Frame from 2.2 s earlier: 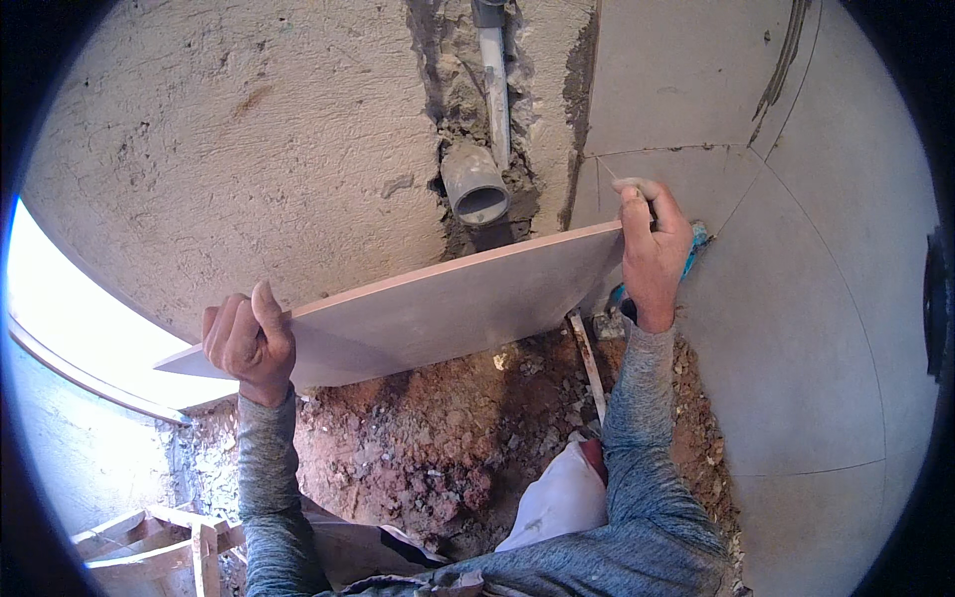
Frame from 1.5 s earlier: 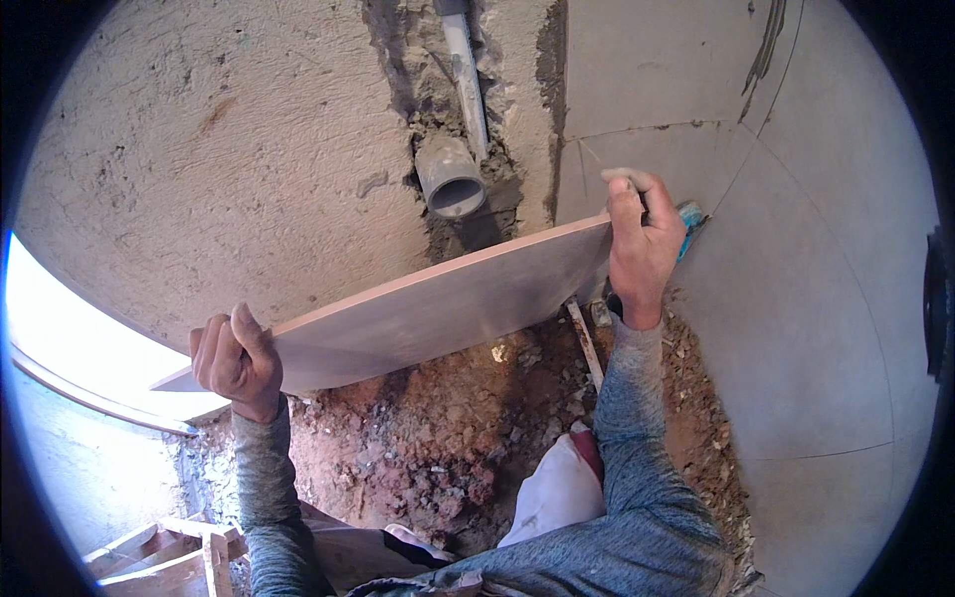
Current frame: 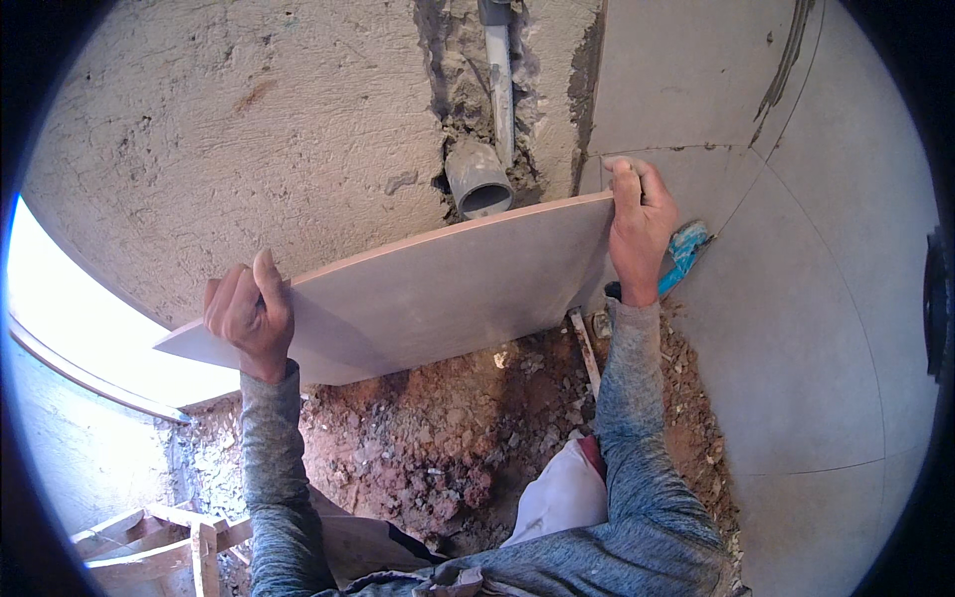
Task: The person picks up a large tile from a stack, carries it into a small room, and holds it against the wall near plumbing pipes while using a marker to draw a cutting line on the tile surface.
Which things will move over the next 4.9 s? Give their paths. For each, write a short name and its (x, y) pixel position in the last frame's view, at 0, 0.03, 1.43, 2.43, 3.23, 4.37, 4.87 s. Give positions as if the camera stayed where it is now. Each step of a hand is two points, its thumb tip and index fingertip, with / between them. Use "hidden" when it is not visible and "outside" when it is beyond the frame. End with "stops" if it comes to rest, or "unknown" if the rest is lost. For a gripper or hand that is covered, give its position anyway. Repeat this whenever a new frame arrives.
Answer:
large grey tile: (433, 298) (432, 297) (426, 278) (439, 277) (434, 283) (412, 290) (385, 297)
left hand: (260, 250)/(267, 293) (261, 248)/(267, 291) (270, 219)/(273, 262) (264, 212)/(271, 240) (270, 208)/(275, 224) (262, 211)/(262, 213) (265, 208)/(267, 248)
right hand: (623, 166)/(608, 164) (622, 164)/(607, 162) (606, 139)/(590, 141) (602, 135)/(592, 140) (609, 131)/(598, 140) (611, 132)/(597, 131) (618, 130)/(602, 130)

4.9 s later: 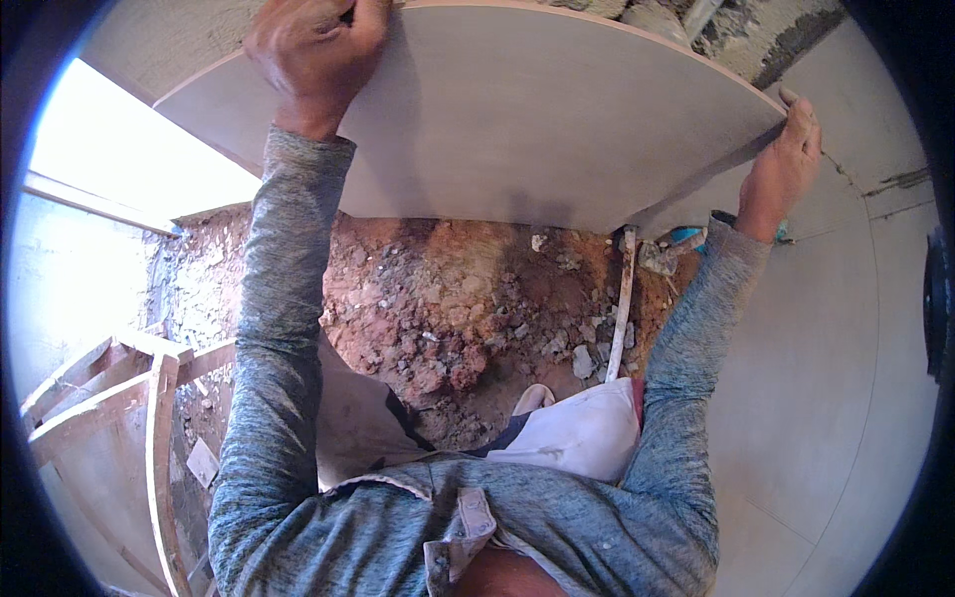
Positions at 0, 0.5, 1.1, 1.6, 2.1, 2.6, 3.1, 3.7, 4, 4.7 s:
large grey tile: (489, 122) (480, 124) (557, 122) (523, 106) (481, 95) (487, 94) (485, 94) (493, 93) (504, 79) (527, 106)
left hand: outside/(352, 17) outside/(353, 21) outside outside/(282, 11) outside/(268, 37) outside/(266, 23) outside/(260, 38) outside/(261, 37) outside/(276, 23) outside/(310, 18)
right hand: (805, 105)/(782, 91) (798, 96)/(775, 88) (800, 115)/(795, 99) (606, 244)/(597, 244) (594, 226)/(573, 224) (582, 225)/(570, 220) (582, 228)/(571, 223) (580, 224)/(570, 224) (575, 232)/(571, 227) (555, 242)/(556, 232)

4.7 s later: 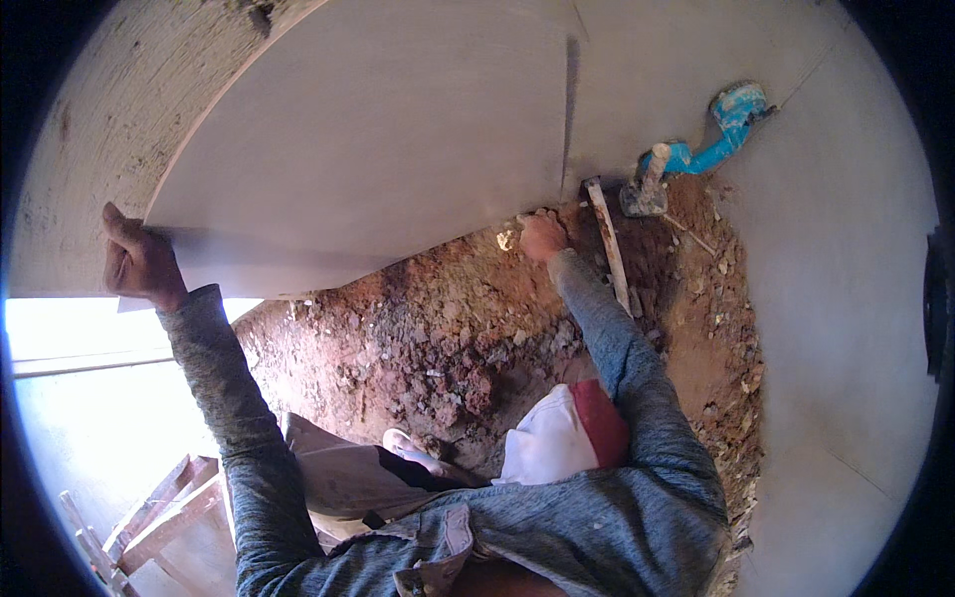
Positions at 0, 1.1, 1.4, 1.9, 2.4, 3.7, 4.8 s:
large grey tile: (358, 146) (301, 216) (293, 219) (261, 272) (226, 316) (181, 314) (181, 279)
left hand: (109, 209)/(147, 220) (159, 182)/(169, 214) (161, 171)/(171, 215) (163, 195)/(182, 223) (163, 227)/(166, 222) outside (90, 430)/(74, 413)
right hand: (525, 231)/(524, 220) (501, 256)/(514, 257) (516, 257)/(529, 260) (274, 257)/(269, 229) (252, 246)/(239, 213) (190, 332)/(184, 310) (199, 250)/(180, 231)

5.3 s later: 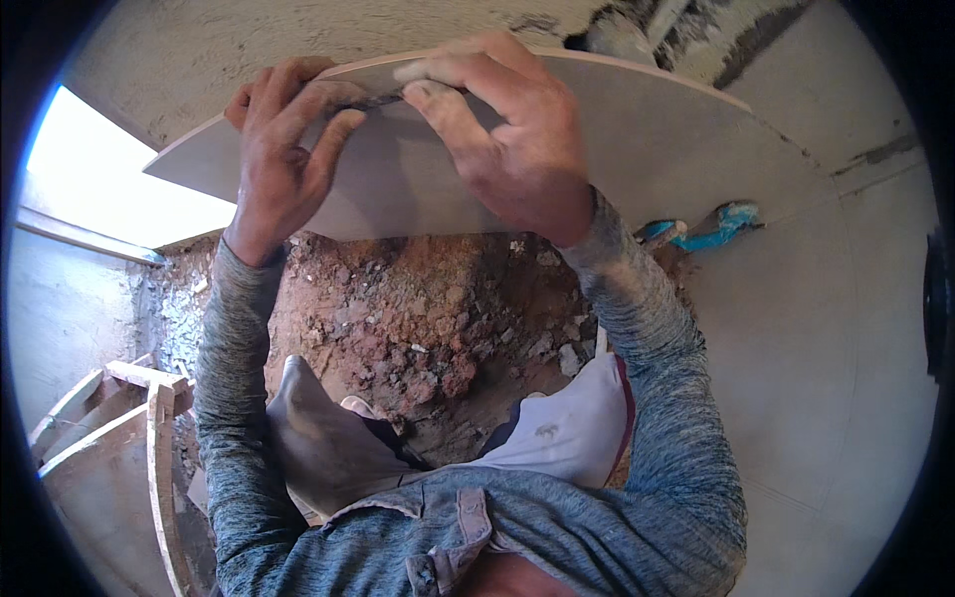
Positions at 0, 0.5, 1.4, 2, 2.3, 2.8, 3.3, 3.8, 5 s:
large grey tile: (433, 167) (462, 169) (517, 150) (520, 138) (489, 118) (477, 112) (472, 113) stops
black marker with white end: (380, 100) (488, 88) (650, 252) (577, 241) (567, 233) (561, 230) (558, 234) stops
left hand: (355, 119)/(354, 95) (386, 112)/(364, 77) (440, 73)/(429, 32) (390, 71)/(383, 37) (362, 58)/(344, 26) (337, 62)/(309, 38) (335, 64)/(309, 38) (324, 62)/(295, 37) (333, 60)/(309, 40)
right hand: (419, 107)/(416, 61) (516, 93)/(527, 64) (667, 253)/(666, 242) (574, 237)/(569, 237) (562, 228)/(560, 235) (556, 225)/(557, 225) (554, 227)/(554, 227) stops

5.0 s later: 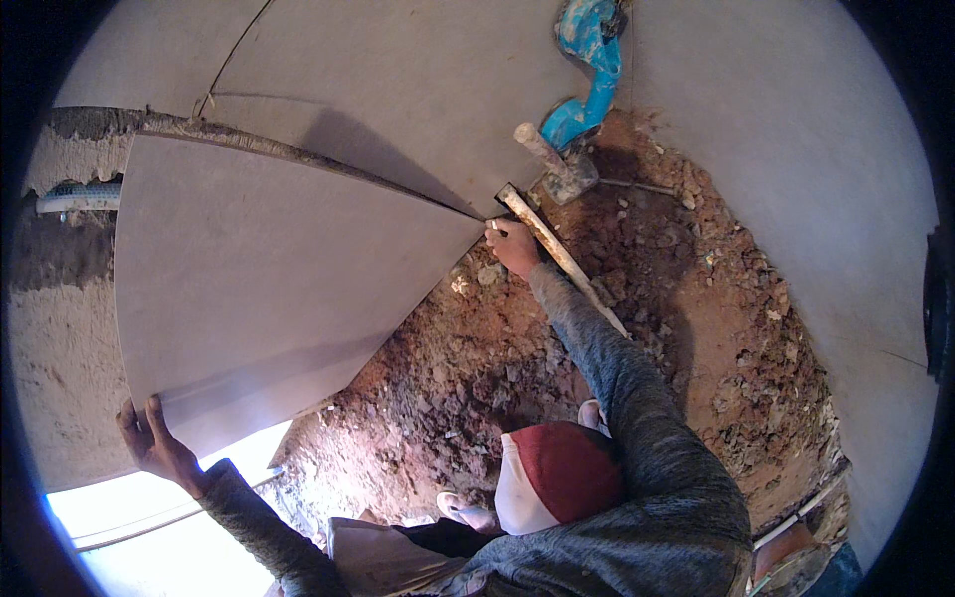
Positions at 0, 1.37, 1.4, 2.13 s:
large grey tile: (261, 281) (255, 272) (253, 271) (267, 259)
black marker with white end: (498, 230) (486, 264) (486, 266) (498, 270)

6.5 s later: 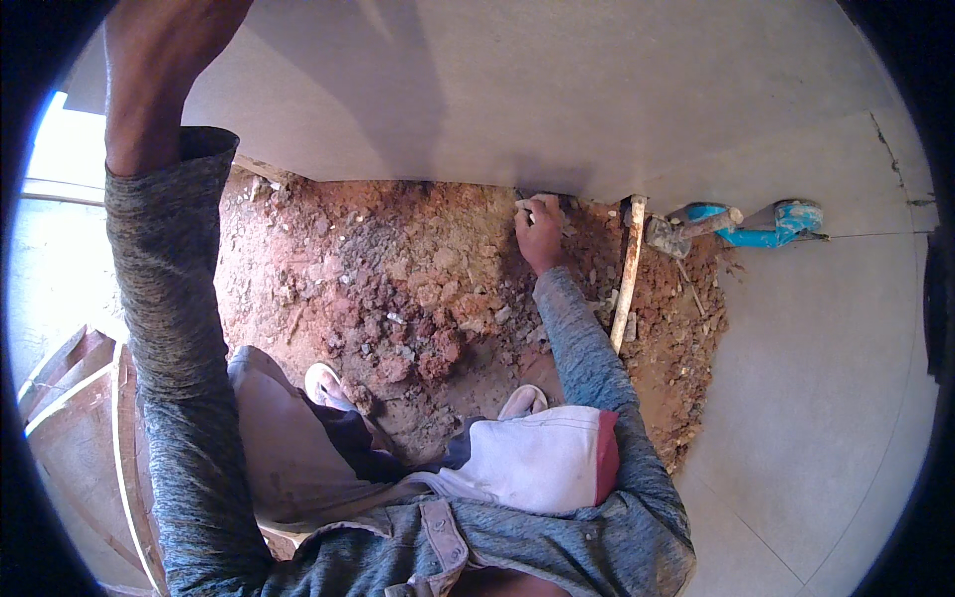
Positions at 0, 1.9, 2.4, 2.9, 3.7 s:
black marker with white end: (527, 213) (568, 222) stops
right hand: (522, 212)/(524, 206) (562, 216)/(565, 209) stops

